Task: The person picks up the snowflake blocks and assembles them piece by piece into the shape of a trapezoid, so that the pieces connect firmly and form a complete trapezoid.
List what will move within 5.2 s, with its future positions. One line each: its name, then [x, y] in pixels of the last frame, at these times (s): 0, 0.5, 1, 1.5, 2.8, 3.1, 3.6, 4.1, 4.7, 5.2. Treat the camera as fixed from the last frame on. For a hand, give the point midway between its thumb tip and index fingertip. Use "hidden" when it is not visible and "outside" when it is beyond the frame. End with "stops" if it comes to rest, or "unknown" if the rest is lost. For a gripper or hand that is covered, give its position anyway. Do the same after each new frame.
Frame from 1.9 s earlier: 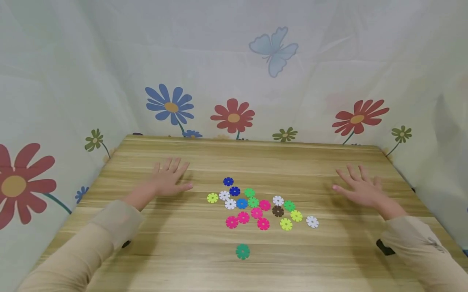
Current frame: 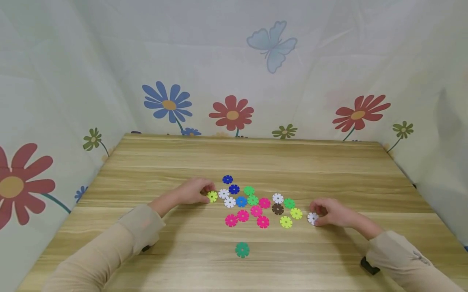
yellow snowflake block: [212, 196] [213, 195] [222, 185] [232, 186] [242, 191] [244, 191] [244, 190] [244, 188] [233, 185] [231, 187]
white snowflake block: [312, 218] [309, 214] [290, 194] [269, 187] [251, 191] [252, 191] [251, 190] [251, 188] [241, 186] [238, 188]
left hand: [209, 195] [209, 194] [218, 183] [227, 184] [237, 190] [238, 191] [238, 189] [238, 188] [227, 184] [225, 186]
right hand: [306, 217] [303, 210] [284, 191] [266, 184] [248, 187] [249, 187] [248, 186] [248, 184] [255, 209] [258, 220]

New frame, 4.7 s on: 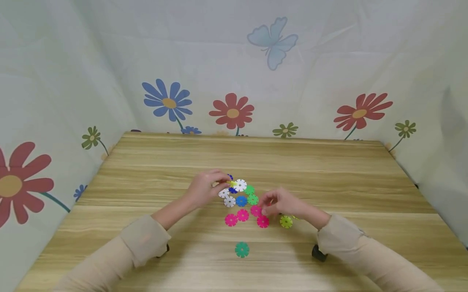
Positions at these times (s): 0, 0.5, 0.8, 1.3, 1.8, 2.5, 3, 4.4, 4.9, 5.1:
yellow snowflake block: [233, 184] [231, 186] [231, 187] [230, 189] [231, 190] [233, 191] [234, 191] [232, 187] [225, 188] [220, 185]
white snowflake block: [241, 185] [238, 187] [238, 188] [238, 189] [238, 190] [241, 191] [242, 191] [243, 189] [235, 188] [229, 186]
pink snowflake block: [263, 221] [263, 221] [262, 222] [264, 223] [263, 208] [258, 188] [253, 190] [251, 187] [243, 186] [240, 185]
right hand: [255, 208] [258, 219] [258, 220] [259, 221] [258, 204] [254, 187] [249, 189] [247, 187] [241, 186] [241, 185]

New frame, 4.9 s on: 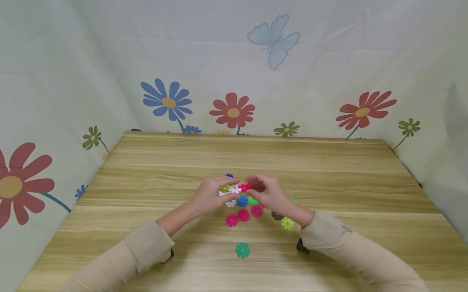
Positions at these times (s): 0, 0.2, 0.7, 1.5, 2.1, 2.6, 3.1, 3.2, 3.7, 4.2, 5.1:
yellow snowflake block: [225, 189] [220, 186] [213, 184] [212, 183] [214, 182] [218, 184] [221, 187] [221, 187] hidden hidden hidden
white snowflake block: [235, 189] [229, 187] [223, 185] [221, 184] [223, 185] [227, 186] [230, 188] [230, 189] [232, 191] [232, 191] hidden
pink snowflake block: [244, 187] [240, 186] [233, 183] [231, 184] [233, 184] [237, 185] [240, 187] [240, 187] [242, 189] stops
light green snowflake block: [253, 200] [253, 200] [253, 200] [255, 199] [258, 191] [255, 184] [252, 188] [252, 188] [251, 190] stops
left hand: [235, 188] [231, 186] [223, 182] [222, 183] [224, 182] [228, 185] [230, 187] [231, 188] [233, 190] [233, 192] [239, 191]
right hand: [241, 186] [241, 186] [245, 196] [247, 199] [252, 189] [250, 180] [247, 183] stops

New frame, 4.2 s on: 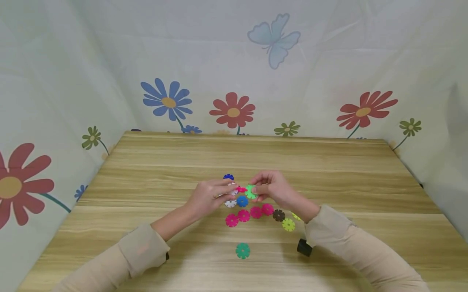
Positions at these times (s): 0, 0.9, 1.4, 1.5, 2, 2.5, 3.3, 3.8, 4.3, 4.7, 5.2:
pink snowflake block: [241, 190] [239, 191] [231, 187] [230, 187] [230, 189] [229, 189] [231, 188] [232, 188] stops
light green snowflake block: [251, 192] [249, 191] [242, 188] [241, 187] [240, 189] [239, 189] [242, 189] [243, 189] stops
white snowflake block: [279, 199] [279, 199] [279, 199] [279, 199] [279, 199] [280, 198] [276, 186] [265, 184] [258, 187] stops
right hand: [246, 187] [247, 184] [266, 184] [268, 187] [271, 196] [272, 196] [270, 184] [260, 182] [253, 185] [252, 186] [250, 190]

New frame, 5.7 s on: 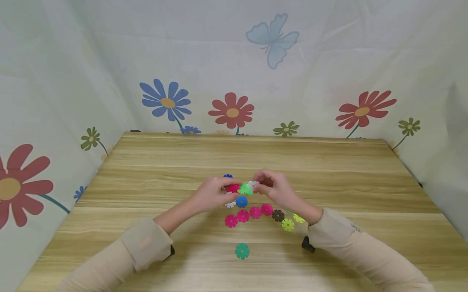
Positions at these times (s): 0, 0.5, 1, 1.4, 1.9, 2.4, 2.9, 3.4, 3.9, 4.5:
yellow snowflake block: hidden hidden [220, 210] [217, 211] [212, 208] [208, 207] stops
pink snowflake block: [233, 188] [232, 188] [233, 194] [232, 199] [226, 196] [222, 196] stops
white snowflake block: [253, 186] [251, 185] [249, 188] [247, 185] [240, 180] [236, 182] stops
yellow snowflake block: [299, 218] [299, 218] [299, 218] [299, 218] [299, 218] [299, 218] [299, 217] [300, 218] [299, 218] [290, 198]
left hand: [237, 189] [241, 187] [243, 189] [241, 186] [234, 180] [231, 181] stops
right hand: [248, 184] [247, 182] [247, 184] [264, 188] [289, 203] [297, 211] [296, 213] [296, 216] [296, 215] [285, 196]

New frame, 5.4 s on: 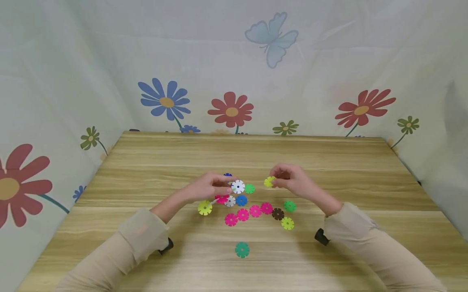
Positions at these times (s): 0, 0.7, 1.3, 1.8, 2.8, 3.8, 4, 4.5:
white snowflake block: [238, 187] [241, 187] [243, 186] [242, 186] [236, 187] [227, 183] stops
yellow snowflake block: [270, 182] [260, 183] [255, 185] [253, 187] [246, 187] [237, 183] stops
right hand: [265, 180] [257, 181] [253, 183] [250, 189] [253, 185] [282, 198] [281, 202] [282, 204]

